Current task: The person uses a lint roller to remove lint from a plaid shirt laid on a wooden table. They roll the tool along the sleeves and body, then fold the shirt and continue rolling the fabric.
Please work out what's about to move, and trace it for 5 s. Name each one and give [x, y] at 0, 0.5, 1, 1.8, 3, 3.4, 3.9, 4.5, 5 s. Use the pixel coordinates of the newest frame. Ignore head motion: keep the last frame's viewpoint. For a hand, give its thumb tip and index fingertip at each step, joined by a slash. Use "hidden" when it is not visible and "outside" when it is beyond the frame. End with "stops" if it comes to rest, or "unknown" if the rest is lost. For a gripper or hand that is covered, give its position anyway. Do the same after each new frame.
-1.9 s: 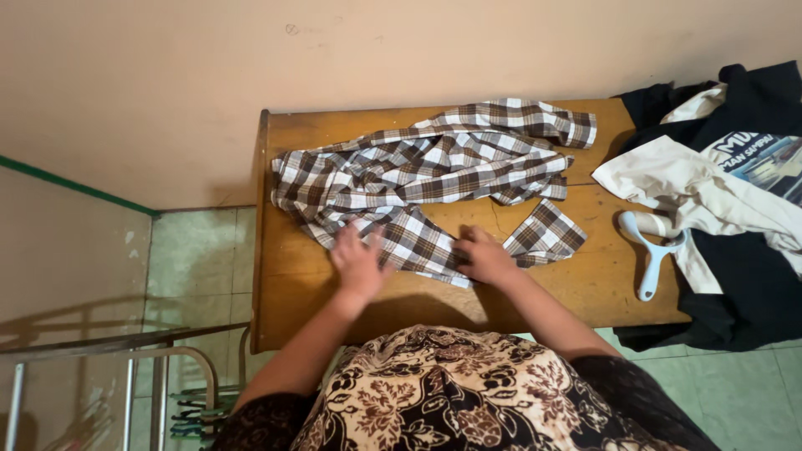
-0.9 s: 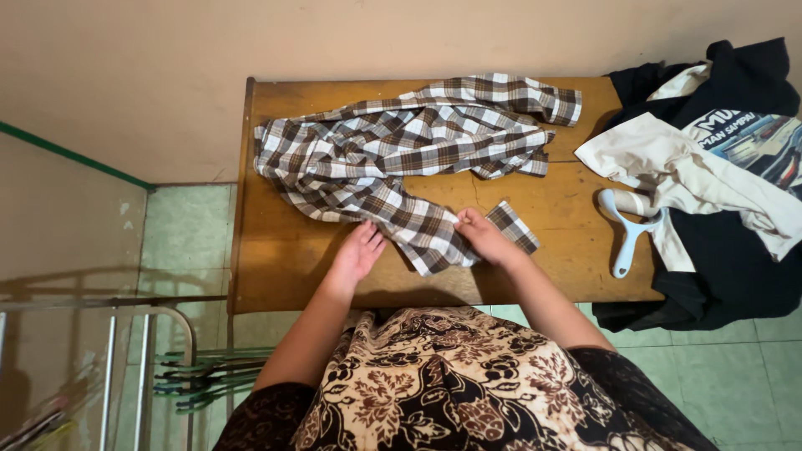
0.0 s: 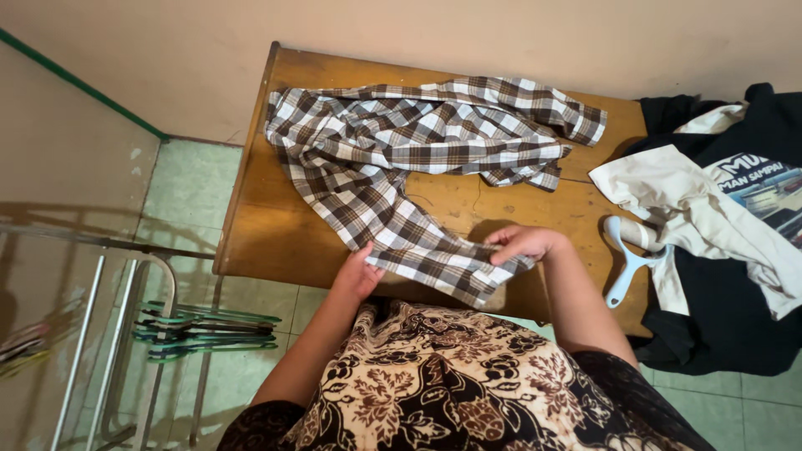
brown and white plaid shirt: [403, 150] [409, 147] [409, 145] [406, 140] [425, 121] [423, 117] [416, 117] [409, 115] [394, 120]
left hand: [369, 244]/[377, 240] [381, 246]/[384, 252] [384, 248]/[379, 256] [376, 189]/[366, 169] [528, 201]/[529, 194] [519, 185]/[523, 189] [516, 193]/[525, 170] [513, 229]/[518, 224] [421, 205]/[424, 204]
right hand: [493, 259]/[481, 255] [546, 245]/[551, 236] [565, 238]/[587, 231] [495, 232]/[516, 213] [560, 197]/[570, 188] [534, 228]/[537, 186] [555, 221]/[558, 216] [516, 233]/[524, 199] [449, 207]/[442, 201]

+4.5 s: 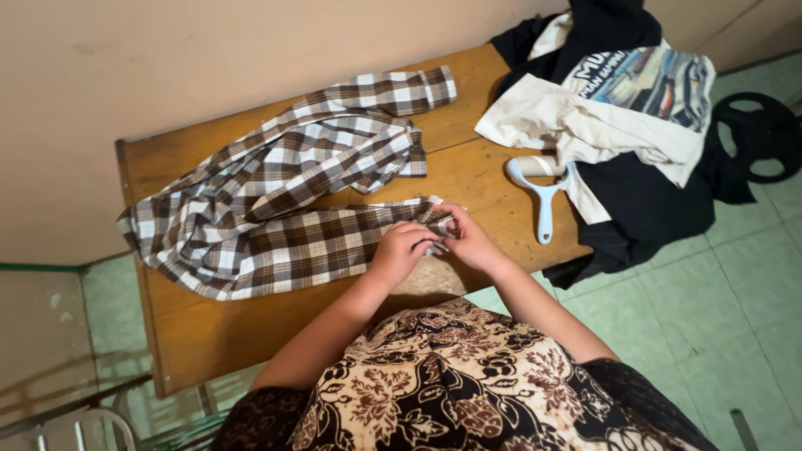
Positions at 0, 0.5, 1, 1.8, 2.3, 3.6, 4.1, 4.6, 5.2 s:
brown and white plaid shirt: [291, 178] [281, 184] [276, 190] [280, 183] [278, 185] [268, 189] stops
left hand: [432, 245]/[434, 238] [344, 252]/[347, 248] [333, 263]/[332, 258] [318, 252]/[322, 250] [321, 254]/[319, 247] [322, 250]/[321, 240] [312, 251]/[320, 237] [318, 245]/[311, 229] [319, 243]/[317, 239]
right hand: [441, 242]/[434, 208] [369, 245]/[361, 241] [350, 248]/[348, 240] [340, 260]/[343, 253] [333, 254]/[335, 251] [317, 245]/[318, 241] [309, 254]/[311, 239] [322, 241]/[316, 235] [323, 245]/[323, 236]

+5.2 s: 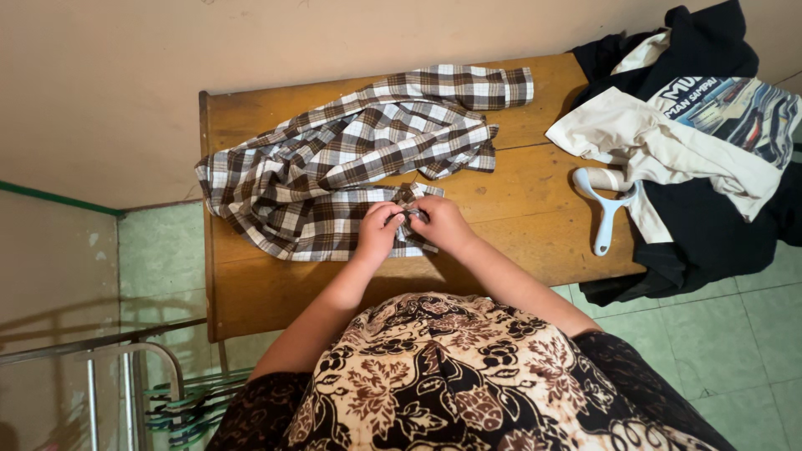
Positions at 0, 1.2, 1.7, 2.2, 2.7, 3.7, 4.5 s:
left hand: [402, 217]/[400, 212] [401, 219]/[403, 217] [404, 223]/[409, 220] [410, 220]/[413, 217] [411, 220]/[405, 216] [403, 216]/[403, 214] [423, 227]/[418, 219]
right hand: [412, 218]/[414, 209] [412, 225]/[413, 219] [418, 229]/[415, 218] [418, 223]/[421, 214] [416, 217]/[422, 209] [414, 218]/[413, 212] [450, 200]/[455, 204]

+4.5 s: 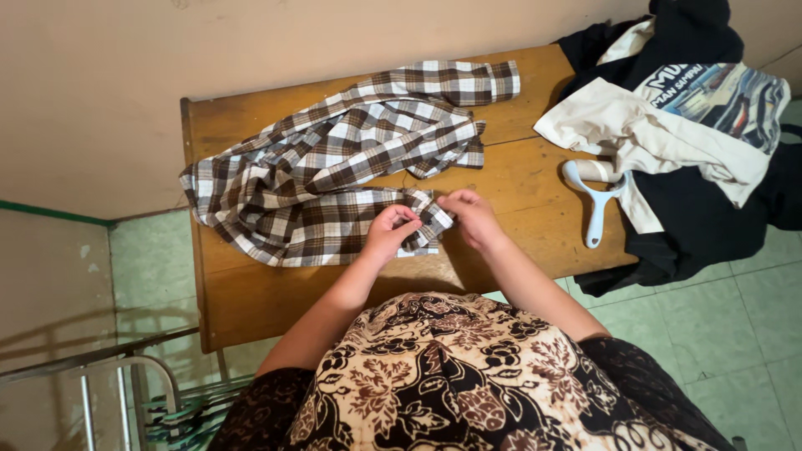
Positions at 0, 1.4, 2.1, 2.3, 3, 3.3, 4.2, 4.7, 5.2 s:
brown and white plaid shirt: [350, 158] [354, 158] [352, 145] [353, 148] [352, 150] [342, 152] [317, 152] stops
left hand: [418, 224]/[413, 217] [440, 186]/[438, 179] [443, 189]/[443, 172] [440, 188]/[443, 185] [429, 181]/[427, 172] [387, 226]/[381, 205] [360, 218]/[344, 193] [337, 225]/[328, 201] [300, 229]/[279, 209]
right hand: [444, 197]/[449, 201] [458, 206]/[453, 207] [473, 197]/[470, 201] [469, 199]/[475, 194] [541, 194]/[536, 184] [548, 198]/[554, 191] [429, 202]/[437, 176] [379, 218]/[376, 194] [459, 211]/[472, 182]

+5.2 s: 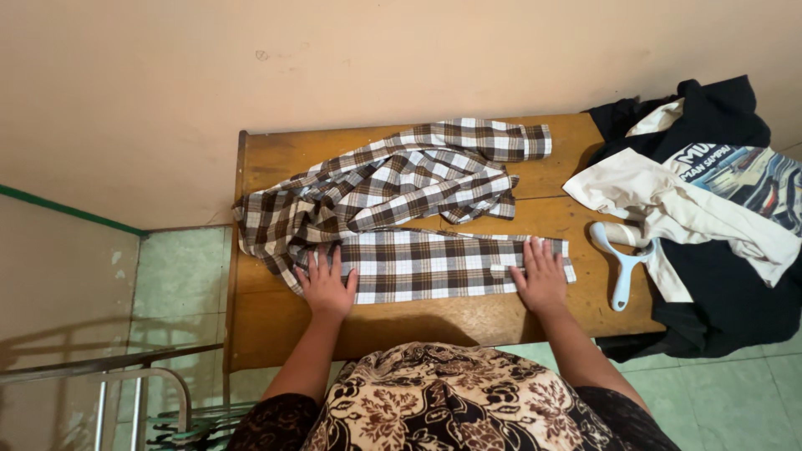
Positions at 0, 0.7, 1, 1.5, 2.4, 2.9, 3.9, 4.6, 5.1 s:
light blue lint roller: [623, 256] [623, 256] [623, 242] [594, 242] [351, 288] [410, 270] [563, 257] [435, 248] [370, 258]
left hand: [355, 271]/[336, 249] [357, 272]/[337, 251] [355, 275]/[336, 255] [352, 288]/[333, 265] [320, 293]/[306, 271] [312, 289]/[293, 264] [291, 283]/[270, 262] [314, 283]/[321, 255] [342, 279]/[339, 254]
right hand: [513, 268]/[529, 241] [534, 260]/[549, 234] [598, 273]/[637, 253] [593, 264]/[591, 270] [360, 271]/[376, 282] [423, 253]/[434, 262] [600, 243]/[608, 257] [454, 228]/[472, 243] [382, 239]/[397, 251]

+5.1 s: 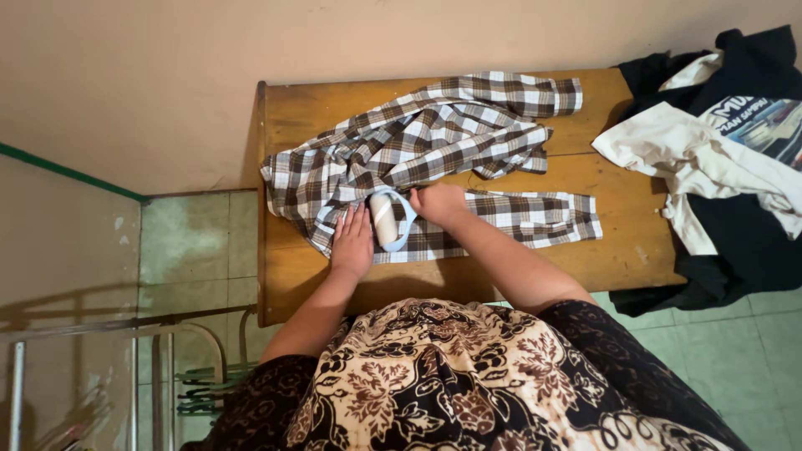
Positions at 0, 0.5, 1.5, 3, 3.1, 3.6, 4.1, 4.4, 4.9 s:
light blue lint roller: [393, 218] [432, 213] [602, 204] [362, 242] [362, 240] [405, 231] [532, 226] [574, 226] [609, 225]
left hand: [369, 236]/[365, 211] [365, 232]/[361, 209] [343, 230]/[340, 204] [336, 241]/[335, 219] [335, 242]/[334, 218] [329, 239]/[328, 214] [320, 241]/[320, 211] [311, 240]/[308, 213] [310, 248]/[306, 216]
right hand: [411, 195]/[425, 208] [456, 193]/[464, 206] [638, 186]/[641, 200] [382, 220]/[395, 234] [382, 219]/[394, 235] [427, 209]/[437, 223] [560, 206]/[568, 222] [607, 206]/[614, 223] [643, 205]/[649, 220]

